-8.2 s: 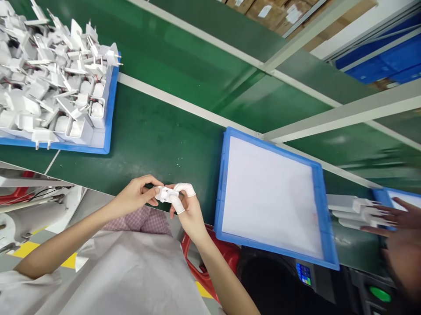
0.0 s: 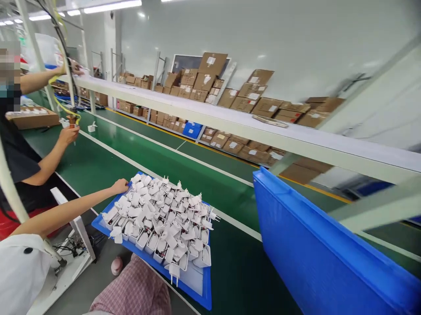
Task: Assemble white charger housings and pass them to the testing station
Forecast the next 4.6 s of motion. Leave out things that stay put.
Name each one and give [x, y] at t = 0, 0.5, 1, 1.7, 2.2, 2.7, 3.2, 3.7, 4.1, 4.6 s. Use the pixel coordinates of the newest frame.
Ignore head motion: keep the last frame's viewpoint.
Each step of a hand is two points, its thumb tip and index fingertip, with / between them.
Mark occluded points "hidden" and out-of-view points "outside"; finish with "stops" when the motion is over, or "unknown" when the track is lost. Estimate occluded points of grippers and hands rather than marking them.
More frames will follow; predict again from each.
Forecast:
white charger housing with plug cap: hidden hidden [129, 282] [101, 262] [152, 302] outside outside outside outside outside
empty blue tray with white liner: hidden hidden [170, 197] [114, 177] [98, 172] [102, 175] stops
blue tray full of white chargers: [161, 229] [197, 261] [207, 256] stops
left hand: [132, 187]/[130, 186] [162, 205]/[159, 203] [95, 281]/[128, 222] [64, 184]/[72, 179] [139, 200]/[134, 188] [131, 223]/[133, 208] outside unknown

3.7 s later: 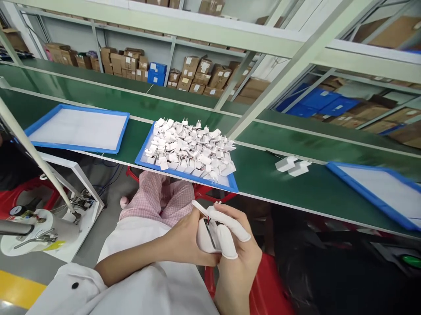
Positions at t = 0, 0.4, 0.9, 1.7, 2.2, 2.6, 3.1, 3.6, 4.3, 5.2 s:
white charger housing with plug cap: [209, 231] [189, 215] [175, 211] [156, 210] [156, 192] [178, 135] [195, 117] [198, 110] [190, 108] [137, 158]
left hand: [224, 264]/[215, 214] [200, 244]/[192, 201] [184, 216]/[179, 212] [175, 206]/[164, 197] [166, 193]/[160, 184] [186, 143]/[183, 127] [196, 126]/[201, 119] [201, 116]/[205, 96] [194, 111]/[196, 101] [148, 157]/[132, 151]
right hand: [218, 223]/[214, 211] [230, 221]/[231, 208] [180, 221]/[184, 209] [171, 217]/[173, 201] [170, 194]/[168, 183] [192, 134]/[190, 118] [205, 116]/[204, 103] [207, 108]/[209, 91] [203, 107]/[212, 85] [164, 154]/[160, 164]

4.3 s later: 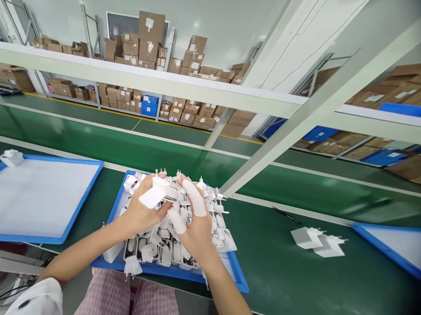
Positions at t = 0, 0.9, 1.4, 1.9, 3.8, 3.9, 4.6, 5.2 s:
white charger housing with plug cap: [160, 192] [79, 264] [100, 266] outside [144, 263] [142, 265] [152, 271] [153, 280]
left hand: [166, 196]/[167, 184] [98, 260]/[78, 246] [110, 280]/[93, 253] outside unknown
right hand: [174, 207]/[183, 181] [124, 257]/[119, 267] [119, 250]/[117, 254] outside [148, 270]/[148, 257] [149, 272]/[146, 258] [164, 277]/[164, 268] [155, 293]/[155, 283]

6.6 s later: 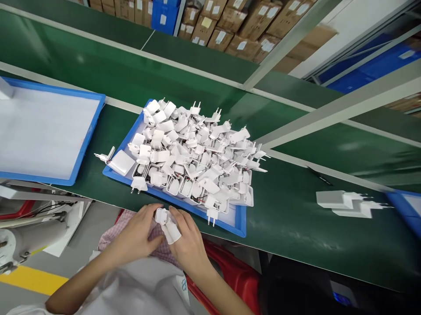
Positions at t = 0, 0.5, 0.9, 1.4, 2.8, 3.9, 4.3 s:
white charger housing with plug cap: [163, 218] [167, 217] [167, 217] [168, 215] [179, 240] [182, 256] [174, 244]
left hand: [157, 228]/[163, 207] [161, 213]/[166, 210] [164, 211]/[167, 209] [163, 211]/[168, 209] [173, 257]/[177, 222] [174, 266]/[182, 239] [180, 254]/[180, 234]
right hand: [174, 226]/[161, 213] [173, 220]/[172, 210] [172, 217]/[171, 209] [172, 214]/[171, 208] [183, 245]/[189, 232] [200, 229]/[190, 228] [192, 225]/[187, 222]

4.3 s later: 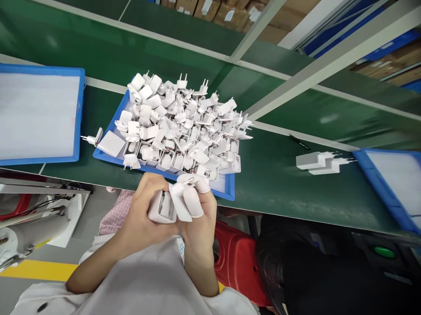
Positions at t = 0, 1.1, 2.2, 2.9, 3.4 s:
white charger housing with plug cap: [167, 205] [164, 210] [157, 194] [149, 186] [149, 186]
left hand: [174, 214]/[172, 195] [164, 207]/[157, 189] [156, 199]/[155, 182] [140, 185]/[141, 181] [144, 181]/[144, 180]
right hand: [182, 185]/[178, 185] [181, 202]/[172, 205] [159, 190]/[163, 184] [153, 192]/[149, 183] [153, 184]/[154, 181]

